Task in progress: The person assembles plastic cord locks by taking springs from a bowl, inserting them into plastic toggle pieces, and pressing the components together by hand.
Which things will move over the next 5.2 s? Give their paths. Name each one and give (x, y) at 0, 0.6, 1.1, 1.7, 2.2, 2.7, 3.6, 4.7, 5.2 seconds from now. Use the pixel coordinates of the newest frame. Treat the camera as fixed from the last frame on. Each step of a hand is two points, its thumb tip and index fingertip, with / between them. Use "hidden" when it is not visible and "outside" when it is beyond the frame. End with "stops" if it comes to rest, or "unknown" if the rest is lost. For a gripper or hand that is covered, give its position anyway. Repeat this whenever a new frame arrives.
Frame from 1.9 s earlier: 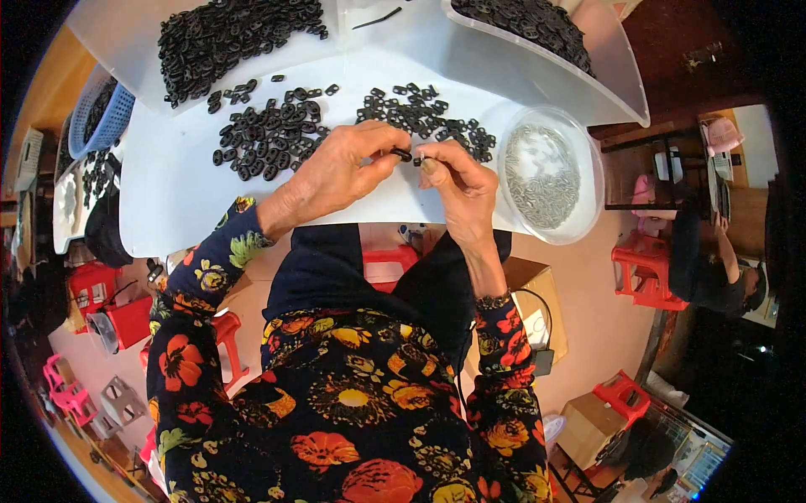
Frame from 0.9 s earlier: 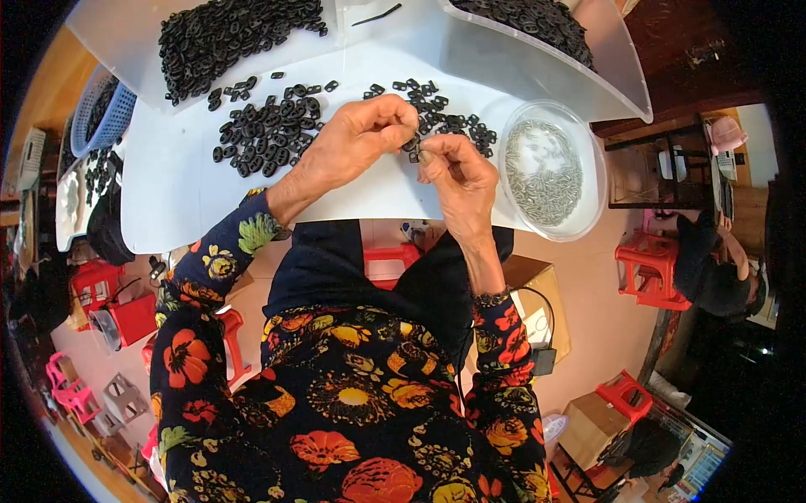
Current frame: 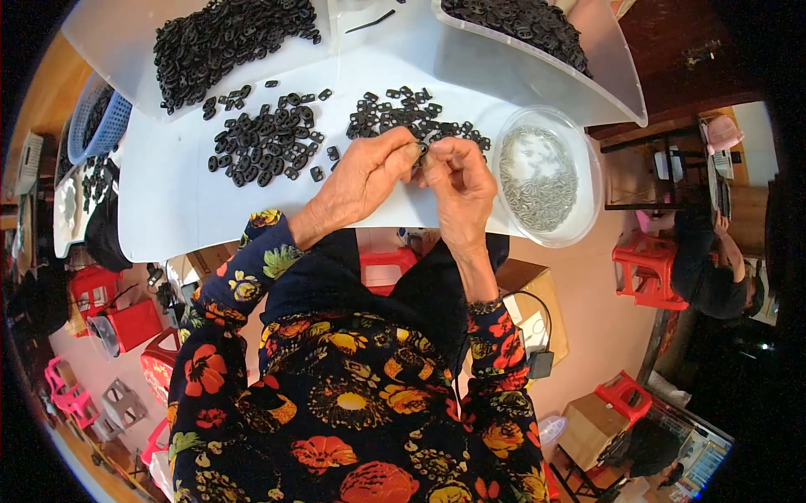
black cord lock plunger: (325, 94) (325, 94) (325, 94) (325, 94) (325, 94) (325, 94) (329, 96) (403, 147) (409, 160)
left hand: (410, 143)/(407, 161) (412, 144)/(403, 161) (415, 149)/(401, 163) (416, 156)/(401, 165) (418, 150)/(403, 161) (417, 143)/(408, 159) (410, 185)/(398, 194) (400, 161)/(404, 165) (400, 165)/(408, 158)
right hand: (425, 159)/(434, 149) (408, 174)/(419, 149) (407, 174)/(424, 154) (411, 173)/(427, 160) (411, 172)/(425, 157) (429, 157)/(442, 145) (343, 93)/(337, 84) (414, 145)/(411, 134) (422, 162)/(421, 152)

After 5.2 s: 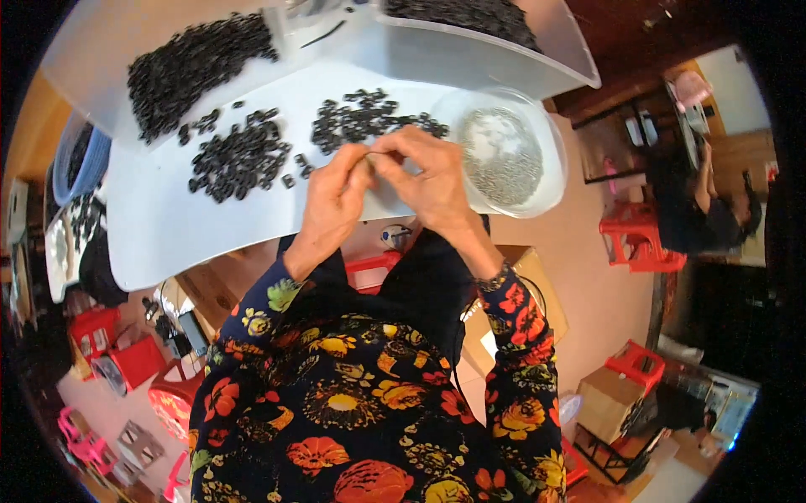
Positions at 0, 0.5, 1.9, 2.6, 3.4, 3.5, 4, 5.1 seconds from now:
black cord lock plunger: (370, 157) (370, 163) (372, 174) (370, 170) stops
left hand: (364, 164)/(371, 156) (363, 160)/(370, 162) (363, 176)/(365, 178) (365, 175)/(367, 175) stops
right hand: (382, 157)/(380, 148) (449, 130)/(450, 130) (384, 157)/(384, 151) (377, 159)/(375, 148) (372, 157)/(373, 161) stops

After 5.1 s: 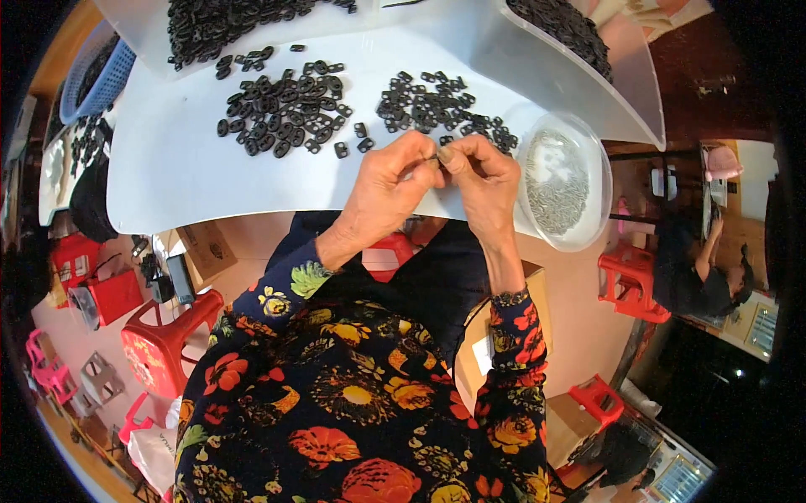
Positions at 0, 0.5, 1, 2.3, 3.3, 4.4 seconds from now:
black cord lock plunger: (437, 157) (452, 161) (445, 162) (457, 149) (458, 148) (464, 147)
black oval cord lock housing: (334, 87) (334, 87) (345, 87) (441, 141) (454, 129) (466, 139)
left hand: (432, 166)/(434, 165) (413, 145)/(412, 147) (331, 89)/(344, 79) (426, 148)/(436, 134) (450, 122)/(454, 123) (454, 134)/(445, 143)
right hand: (443, 149)/(443, 157) (451, 156)/(453, 157) (441, 162)/(447, 162) (466, 151)/(462, 143) (455, 155)/(464, 140) (464, 149)/(477, 133)

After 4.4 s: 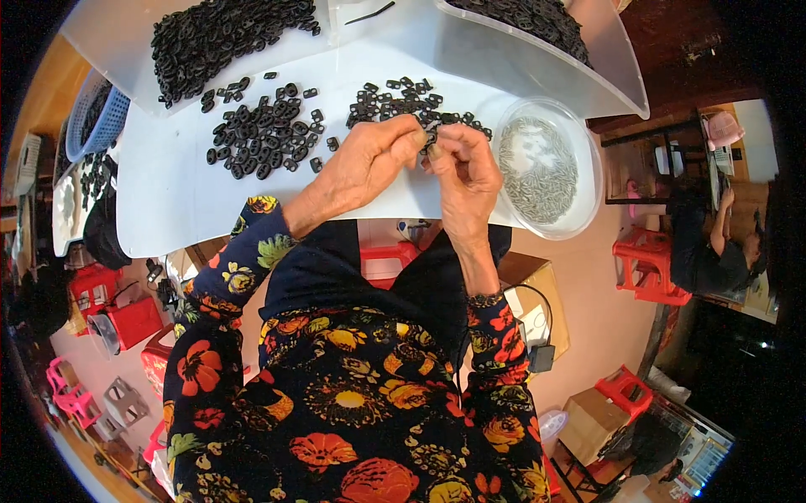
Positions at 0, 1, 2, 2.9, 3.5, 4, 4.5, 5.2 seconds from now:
black oval cord lock housing: (428, 137) (419, 151) (421, 141) hidden hidden hidden hidden hidden
black cord lock plunger: (310, 93) (310, 93) (310, 93) (310, 93) (320, 96) (378, 127) (385, 141) (389, 156)
left hand: (414, 135)/(410, 145) (413, 138)/(394, 152) (414, 129)/(401, 144) (414, 175)/(409, 189) (420, 187)/(417, 193) (371, 143)/(382, 153) (380, 145)/(390, 151) (381, 155)/(389, 163)
right hand: (430, 147)/(440, 129) (408, 164)/(424, 143) (415, 151)/(424, 133) (375, 50)/(369, 46) (329, 96)/(328, 87) (384, 115)/(376, 114) (399, 138)/(398, 134) (551, 144)/(547, 135)

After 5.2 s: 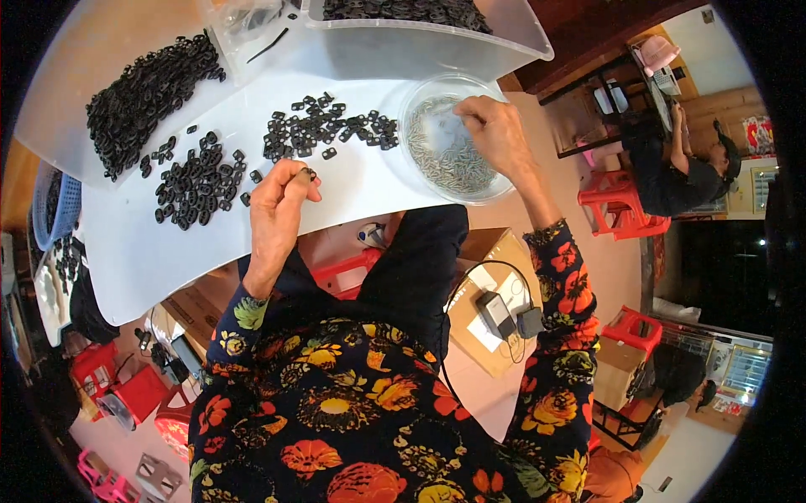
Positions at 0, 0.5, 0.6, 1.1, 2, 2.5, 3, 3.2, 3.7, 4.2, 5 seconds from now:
small silver metal spring: hidden (448, 107) (436, 108) (399, 125) (322, 168) (319, 173) (317, 172) hidden hidden hidden hidden
right hand: (467, 117)/(460, 110) (459, 110)/(454, 105) (450, 112)/(446, 106) (437, 118)/(441, 115) (328, 165)/(321, 160) (321, 171)/(318, 150) (317, 167)/(320, 168) (313, 167)/(319, 171) (310, 169)/(318, 174) (308, 168)/(315, 173) (307, 164)/(311, 170)

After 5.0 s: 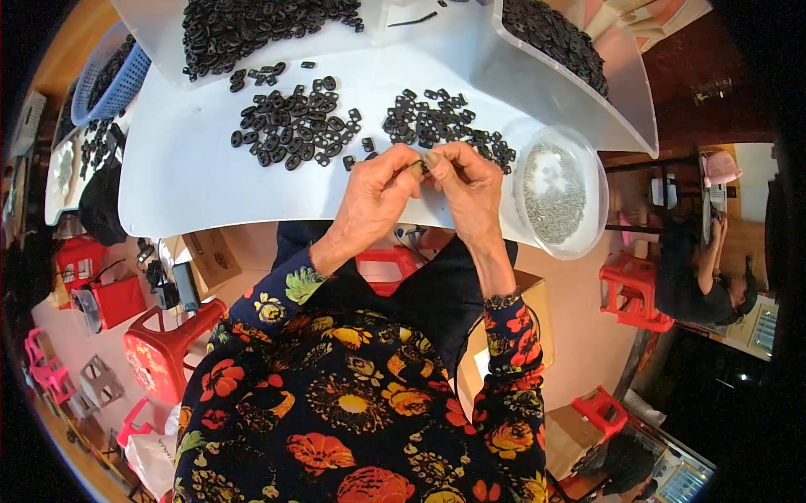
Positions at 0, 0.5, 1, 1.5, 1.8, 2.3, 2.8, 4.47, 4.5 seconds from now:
black cord lock plunger: (423, 165) (434, 164) (436, 167) (435, 165) (435, 163) (443, 157) (433, 158) (442, 152) (441, 152)
black oval cord lock housing: (329, 83) (329, 83) (338, 78) (339, 65) (392, 90) (438, 131) (434, 144) stops
left hand: (414, 172)/(418, 177) (363, 121)/(367, 117) (328, 85)/(323, 86) (337, 71)/(336, 65) (386, 75)/(395, 95) (431, 125)/(437, 134) (428, 137)/(426, 150) (434, 136)/(424, 156) (432, 136)/(424, 156)
right hand: (429, 156)/(426, 162) (438, 161)/(437, 161) (439, 166)/(439, 161) (438, 164)/(438, 159) (438, 166)/(435, 157) (446, 157)/(451, 144) (436, 163)/(446, 144) (442, 159)/(455, 132) (442, 159)/(455, 132)

